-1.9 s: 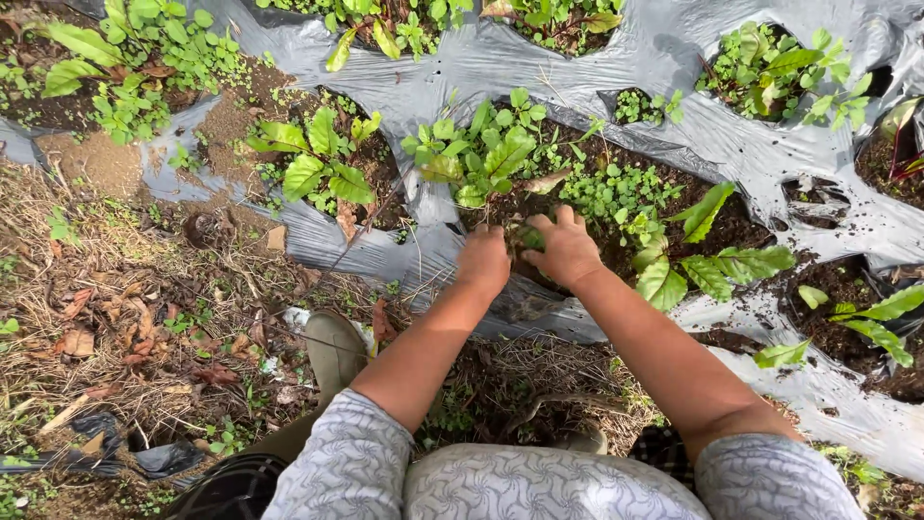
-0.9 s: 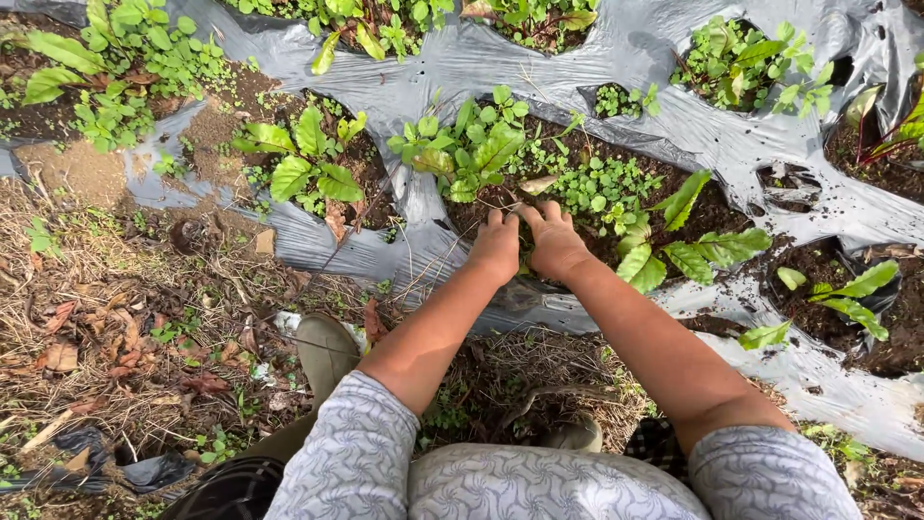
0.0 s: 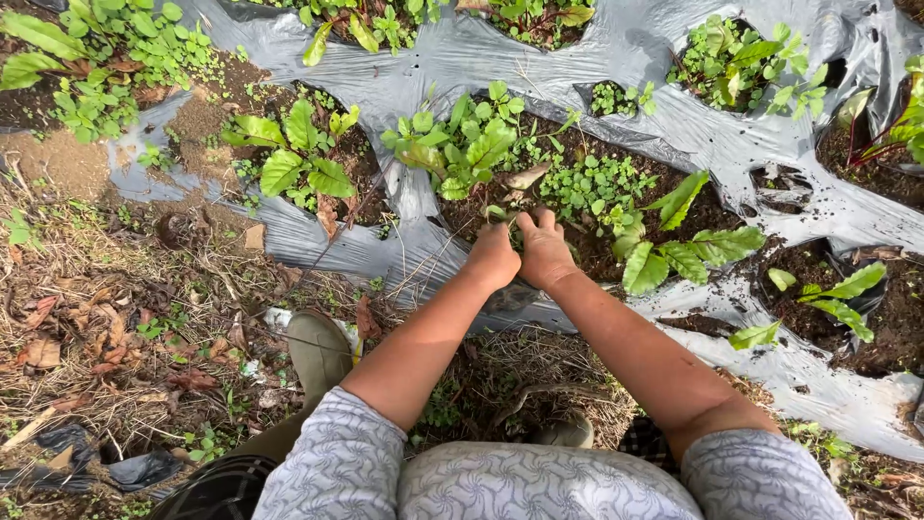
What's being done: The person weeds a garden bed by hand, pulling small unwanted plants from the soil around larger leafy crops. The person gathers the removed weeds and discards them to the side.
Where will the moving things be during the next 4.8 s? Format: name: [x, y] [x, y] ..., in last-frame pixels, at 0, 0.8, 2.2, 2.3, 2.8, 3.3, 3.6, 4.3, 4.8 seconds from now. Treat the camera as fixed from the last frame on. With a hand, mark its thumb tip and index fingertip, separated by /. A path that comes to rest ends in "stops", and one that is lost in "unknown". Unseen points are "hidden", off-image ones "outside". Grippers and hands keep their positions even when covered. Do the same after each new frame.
small muddy weed clump: [507, 224] [495, 219] [509, 229] [512, 235] [552, 253] [542, 222] [498, 229] [631, 266] hidden
left hand: [512, 250]/[504, 229] [513, 292]/[506, 274] [484, 264]/[496, 259] [483, 272]/[492, 272] [478, 237]/[484, 232] [505, 236]/[507, 228] [477, 243]/[474, 230] [479, 311]/[496, 311] [610, 284]/[611, 274]
right hand: [514, 258]/[519, 224] [494, 237]/[506, 192] [522, 242]/[525, 217] [528, 243]/[522, 219] [560, 265]/[569, 231] [542, 254]/[544, 224] [513, 232]/[502, 221] [637, 293]/[631, 257] [696, 373]/[690, 350]

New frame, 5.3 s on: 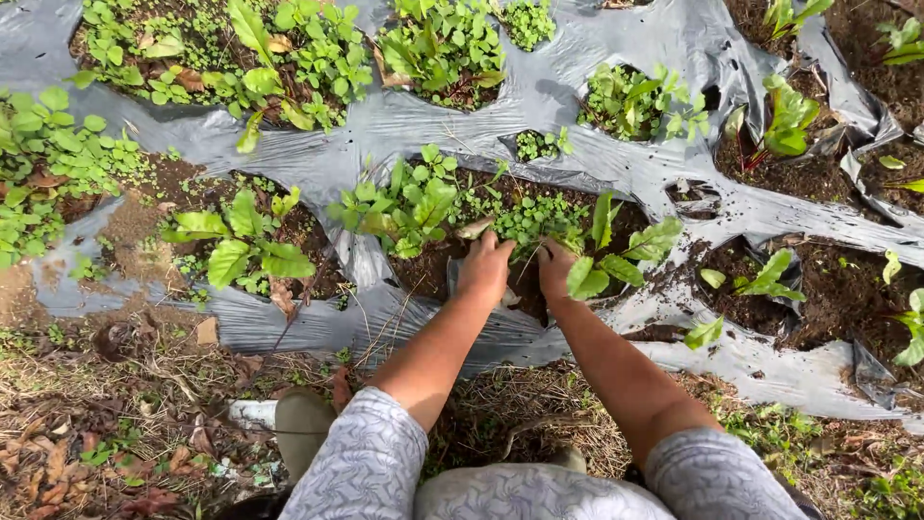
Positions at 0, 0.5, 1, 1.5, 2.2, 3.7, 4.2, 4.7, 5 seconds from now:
bunch of small round-leaved weeds: [537, 218] [522, 222] [526, 220] [524, 217] [510, 216] [474, 214] [521, 257] [519, 285] [519, 285]
left hand: [501, 272]/[506, 248] [497, 259]/[492, 254] [497, 256]/[495, 248] [494, 258]/[491, 251] [491, 256]/[489, 248] [458, 241]/[455, 225] [436, 254]/[422, 225] [440, 253]/[424, 224] [438, 254]/[418, 219]
right hand: [540, 245]/[544, 236] [535, 235]/[529, 226] [572, 241]/[580, 236] [570, 226]/[573, 223] [532, 221]/[545, 204] [494, 234]/[494, 225] [529, 251]/[530, 236] [494, 252]/[500, 242] [487, 246]/[497, 218]

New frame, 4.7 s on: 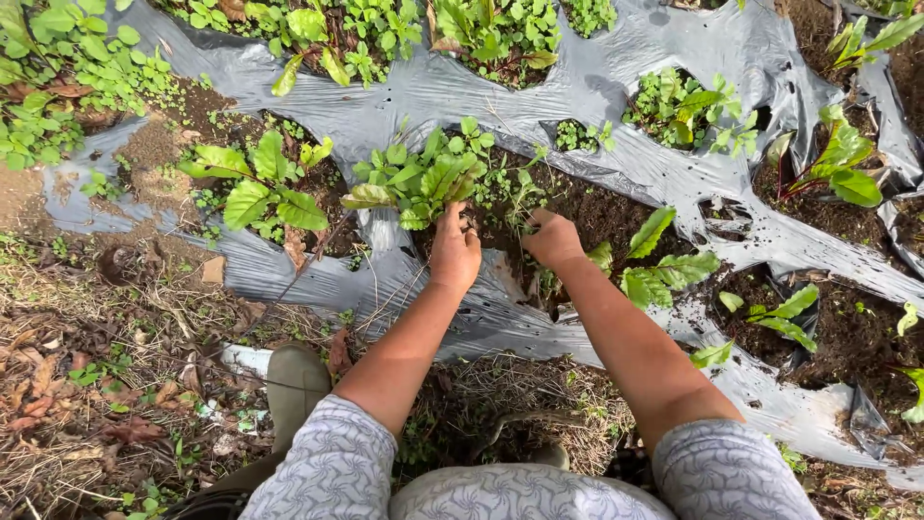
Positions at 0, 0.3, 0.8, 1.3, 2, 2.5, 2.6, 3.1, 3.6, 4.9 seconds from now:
left hand: [469, 233]/[458, 200] [467, 234]/[453, 194] [464, 231]/[457, 194] [460, 230]/[452, 193] [465, 233]/[458, 197] [458, 233]/[444, 191] [456, 232]/[441, 189] [455, 231]/[442, 190] [457, 234]/[448, 192] [451, 242]/[445, 200]
right hand: [522, 241]/[529, 232] [517, 234]/[531, 207] [526, 204]/[545, 181] [526, 247]/[539, 225] [520, 242]/[530, 241] [518, 232]/[518, 225] [513, 230]/[514, 210] [503, 224]/[502, 219] [499, 181]/[500, 174] [473, 207]/[475, 199]

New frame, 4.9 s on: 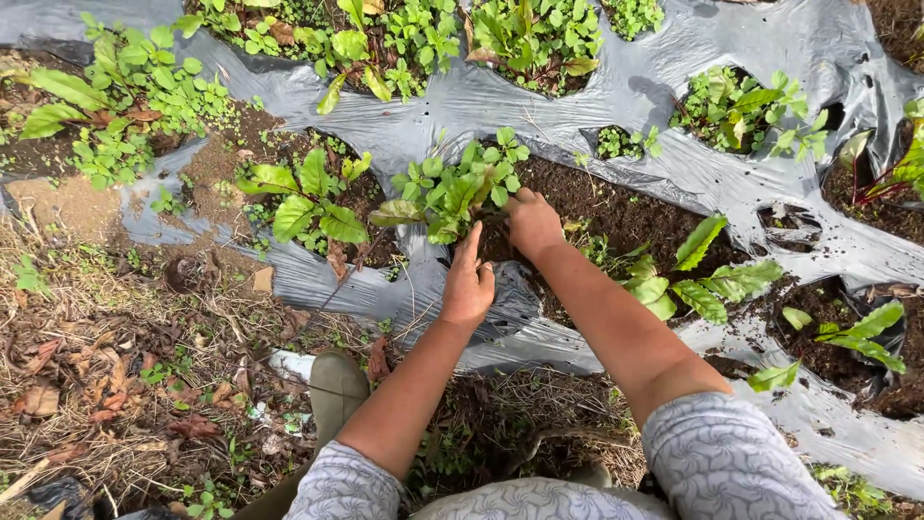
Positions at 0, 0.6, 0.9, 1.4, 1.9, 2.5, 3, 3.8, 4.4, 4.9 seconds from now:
broad-leaved beet plant: [458, 202] [458, 202] [458, 202] [458, 202] [458, 202] [458, 202] [458, 202] [477, 201] [532, 224] [532, 223]
left hand: [485, 259]/[478, 217] [460, 263]/[412, 223] [458, 268]/[411, 226] [458, 273]/[414, 232] [452, 267]/[410, 228] [458, 268]/[415, 226] [456, 270]/[412, 228] [445, 258]/[451, 251] [454, 231]/[450, 226] [463, 239]/[465, 236]
right hand: [507, 221]/[510, 212] [522, 192]/[521, 179] [534, 215]/[532, 211] [484, 186]/[481, 171] [549, 228]/[550, 210] [503, 195]/[504, 186] [492, 256]/[491, 200] [466, 240]/[491, 220] [492, 239]/[505, 234] [499, 242]/[513, 238]

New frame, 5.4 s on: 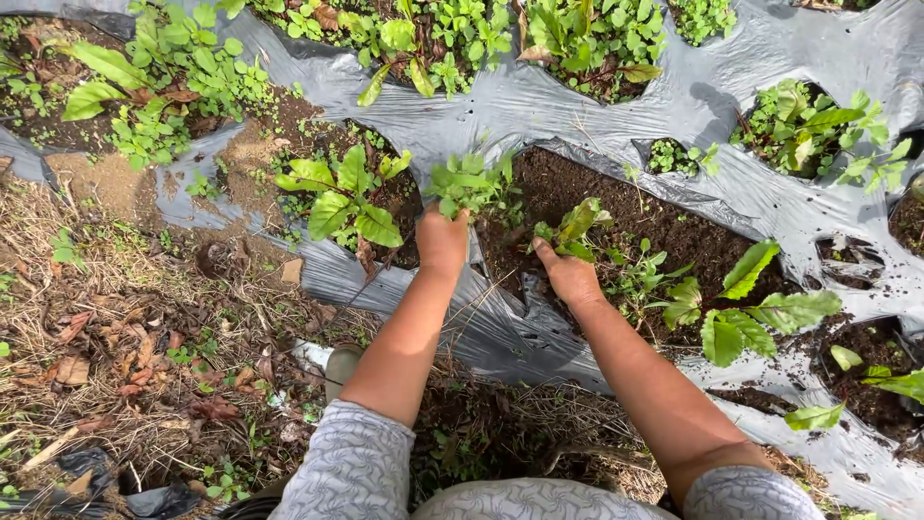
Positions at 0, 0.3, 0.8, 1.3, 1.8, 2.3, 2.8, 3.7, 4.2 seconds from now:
bunch of tall leafy weeds: [469, 183] [519, 200] [452, 174] [494, 162] [509, 163] [478, 170] [480, 154] [467, 206] [455, 202]
left hand: [461, 206]/[446, 205] [497, 227]/[507, 196] [452, 193]/[448, 186] [492, 190]/[464, 174] [512, 189]/[482, 166] [481, 203]/[476, 200] [492, 174]/[488, 194] [481, 232]/[468, 221] [475, 233]/[472, 227]
right hand: [535, 253]/[550, 249] [543, 253]/[552, 256] [537, 249]/[549, 257] [537, 250]/[549, 256] [532, 242]/[546, 249] [533, 251]/[547, 257] [532, 245]/[543, 248] [563, 250]/[545, 225] [673, 186]/[685, 183]

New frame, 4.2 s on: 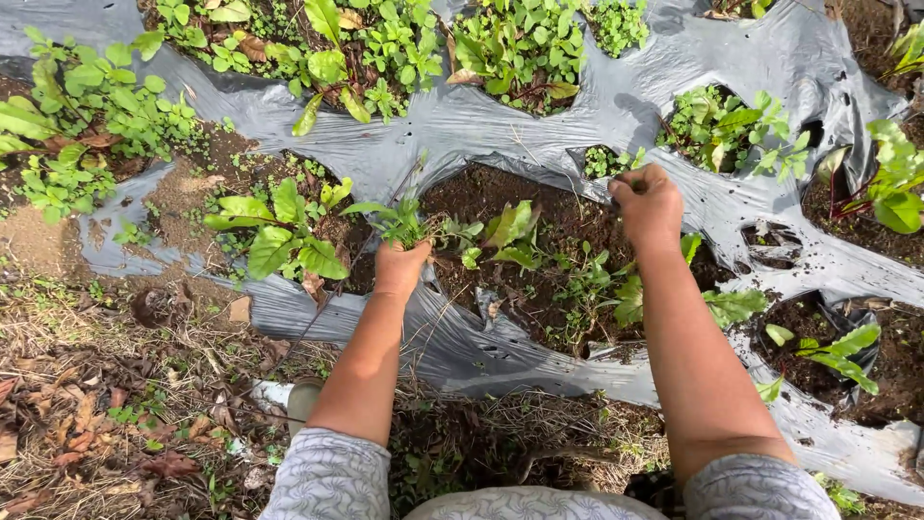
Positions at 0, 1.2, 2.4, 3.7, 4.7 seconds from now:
bunch of small round-leaved weeds: [585, 290] [585, 290] [585, 290] [585, 290] [569, 308]
bunch of tall leafy weeds: [403, 224] [399, 220] [402, 218] [403, 216] [540, 281]
left hand: [427, 252]/[424, 247] [428, 248]/[425, 242] [434, 244]/[430, 248] [432, 243]/[428, 241] [525, 318]/[516, 285]
right hand: [608, 191]/[619, 188] [604, 173]/[615, 160] [605, 156]/[609, 145] [615, 220]/[633, 222] [593, 272]/[585, 256]

